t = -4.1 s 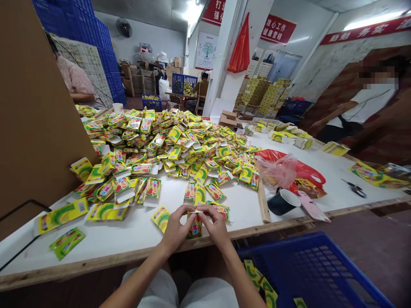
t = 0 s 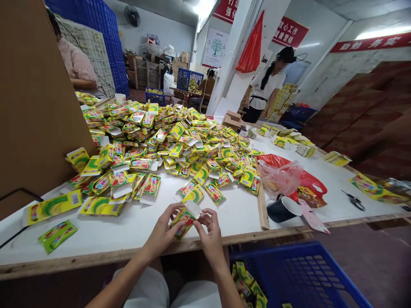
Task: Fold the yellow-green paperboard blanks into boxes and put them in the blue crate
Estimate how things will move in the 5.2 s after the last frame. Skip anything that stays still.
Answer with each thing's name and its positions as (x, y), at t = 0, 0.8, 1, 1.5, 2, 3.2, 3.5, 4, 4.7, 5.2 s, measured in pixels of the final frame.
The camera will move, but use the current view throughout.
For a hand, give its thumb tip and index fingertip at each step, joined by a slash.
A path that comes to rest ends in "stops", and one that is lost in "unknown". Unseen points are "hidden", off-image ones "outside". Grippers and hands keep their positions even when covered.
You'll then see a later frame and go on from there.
yellow-green paperboard box: (184, 222) (173, 229) (172, 228) (182, 228) hidden hidden hidden hidden hidden hidden
yellow-green paperboard box: (151, 187) (151, 187) (151, 187) (151, 187) (158, 198) (171, 227) (170, 228) (170, 227) (224, 246) hidden
left hand: (184, 220)/(186, 207) (173, 218)/(175, 216) (172, 214)/(173, 210) (162, 209)/(166, 208) (147, 195)/(150, 195) (167, 221)/(172, 214) (169, 217)/(173, 212) (171, 210)/(174, 209) (131, 183)/(125, 175) (163, 207)/(170, 194)
right hand: (196, 220)/(200, 211) (179, 217)/(177, 215) (179, 211)/(176, 210) (193, 218)/(191, 218) (205, 221)/(203, 223) (180, 217)/(174, 217) (179, 214)/(176, 210) (177, 208)/(175, 210) (224, 222)/(223, 223) (178, 218)/(180, 206)

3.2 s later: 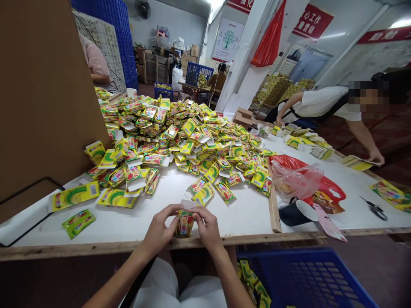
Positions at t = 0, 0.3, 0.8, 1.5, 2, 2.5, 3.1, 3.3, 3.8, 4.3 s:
yellow-green paperboard box: (184, 223) (184, 224) (183, 223) (238, 246) hidden hidden hidden hidden hidden hidden
yellow-green paperboard box: hidden hidden hidden hidden (179, 204) (178, 211) (177, 224) (176, 225) (177, 226) (261, 265)
yellow-green paperboard box: hidden hidden hidden hidden (193, 204) (188, 192) (188, 192) (188, 192) (188, 192) (190, 189)
left hand: (180, 217)/(185, 210) (182, 213)/(186, 209) (184, 206)/(187, 206) (145, 178)/(139, 169) (175, 203)/(181, 190) (172, 213)/(173, 209) (174, 214)/(177, 208) (175, 213)/(178, 209) (177, 211)/(180, 210) (183, 199)/(188, 185)
right hand: (193, 214)/(187, 214) (192, 210)/(189, 207) (190, 205)/(188, 206) (238, 221)/(235, 223) (190, 214)/(192, 203) (200, 214)/(199, 205) (187, 211)/(184, 208) (185, 211)/(182, 208) (184, 210)/(182, 210) (256, 237)/(253, 236)

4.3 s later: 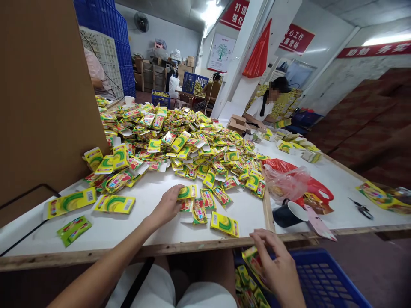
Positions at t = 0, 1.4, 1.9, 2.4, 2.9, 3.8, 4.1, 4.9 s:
yellow-green paperboard box: (187, 192) (166, 229) (165, 229) hidden hidden hidden hidden hidden
yellow-green paperboard box: (115, 204) (115, 204) (115, 204) (116, 208) (146, 228) (161, 229) (158, 230) (162, 230)
left hand: (180, 203)/(185, 189) (168, 216)/(171, 212) (168, 214)/(171, 213) (125, 218)/(131, 194) (147, 219)/(147, 217) (160, 232)/(165, 217) (162, 217)/(169, 211) (166, 213)/(168, 212)
right hand: (249, 237)/(247, 237) (174, 216)/(171, 213) (173, 214)/(170, 215) (238, 232)/(236, 230) (156, 233)/(149, 215) (175, 233)/(172, 224) (172, 216)/(168, 215) (172, 212)/(170, 214)

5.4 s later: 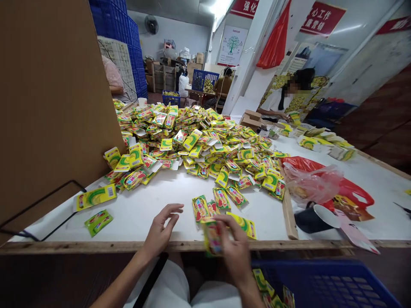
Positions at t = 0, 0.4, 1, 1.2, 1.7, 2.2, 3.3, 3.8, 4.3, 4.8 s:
yellow-green paperboard box: (201, 209) (213, 217) (198, 223) (194, 224) (193, 227) (193, 226) hidden hidden hidden hidden
yellow-green paperboard box: (243, 226) (243, 226) (243, 226) (243, 226) (243, 226) (243, 226) (196, 218) (191, 224) (190, 228) (186, 225)
left hand: (178, 214)/(185, 206) (199, 215)/(213, 207) (193, 220)/(194, 209) (192, 217)/(196, 212) (192, 214)/(194, 212) (190, 216)/(194, 214) (195, 218)/(192, 204) (184, 229)/(188, 217) (184, 228)/(188, 225) (187, 210)/(190, 210)
right hand: (219, 223)/(214, 222) (232, 236)/(229, 239) (203, 220)/(204, 212) (200, 214)/(197, 212) (197, 213)/(195, 212) (200, 217)/(198, 215) (208, 216)/(213, 206) (201, 226)/(201, 218) (197, 227)/(195, 225) (194, 210)/(191, 211)

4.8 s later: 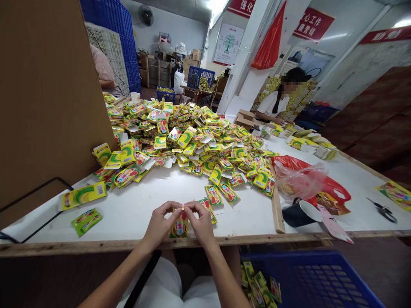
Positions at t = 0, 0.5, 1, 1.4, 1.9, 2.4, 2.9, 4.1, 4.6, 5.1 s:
yellow-green paperboard box: (207, 210) (207, 210) (207, 210) (193, 217) (188, 219) (186, 224) (186, 223) hidden hidden hidden
yellow-green paperboard box: hidden hidden hidden hidden hidden hidden hidden (159, 203) (171, 218) (188, 221)
yellow-green paperboard box: hidden hidden hidden hidden hidden hidden hidden (174, 177) (200, 205) (204, 205)
yellow-green paperboard box: hidden hidden hidden hidden hidden hidden hidden (129, 195) (149, 200) (149, 200)
yellow-green paperboard box: hidden hidden hidden hidden hidden hidden hidden (154, 174) (166, 183) (166, 183)
yellow-green paperboard box with barcode: (83, 196) (83, 196) (83, 196) (83, 196) (83, 196) (83, 196) (83, 196) (89, 200) stops
left hand: (181, 209)/(183, 209) (180, 209)/(182, 208) (183, 213)/(184, 212) (186, 214)/(183, 204) (184, 215)/(182, 202) (183, 213)/(186, 203) (186, 206)/(187, 206) (164, 190)/(160, 177) (175, 224)/(178, 206) (183, 221)/(184, 210)
right hand: (187, 209)/(184, 209) (184, 208)/(183, 210) (229, 218)/(232, 217) (191, 225)/(195, 213) (192, 221)/(198, 204) (192, 208)/(190, 205) (191, 206)/(189, 206) (225, 219)/(221, 219) (200, 218)/(198, 217) (194, 216)/(203, 208)

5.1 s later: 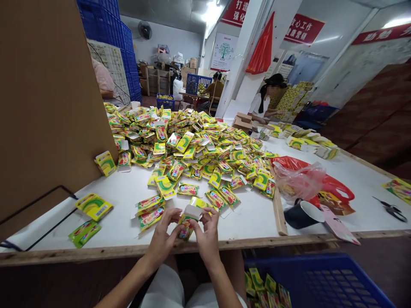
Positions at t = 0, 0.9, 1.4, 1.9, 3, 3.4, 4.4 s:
yellow-green paperboard box: (187, 224) (180, 228) (179, 228) hidden hidden hidden hidden
yellow-green paperboard box: (203, 205) (203, 205) (203, 205) (207, 211) (186, 229) (185, 227) hidden
left hand: (183, 224)/(183, 213) (179, 213)/(180, 210) (178, 216)/(182, 212) (204, 218)/(207, 208) (188, 215)/(191, 215) (187, 210)/(189, 211) (148, 206)/(149, 198)
right hand: (193, 219)/(202, 211) (186, 212)/(184, 210) (189, 216)/(187, 216) (235, 237)/(232, 238) (193, 215)/(188, 213) (193, 210)/(191, 210) (237, 239)/(235, 239)

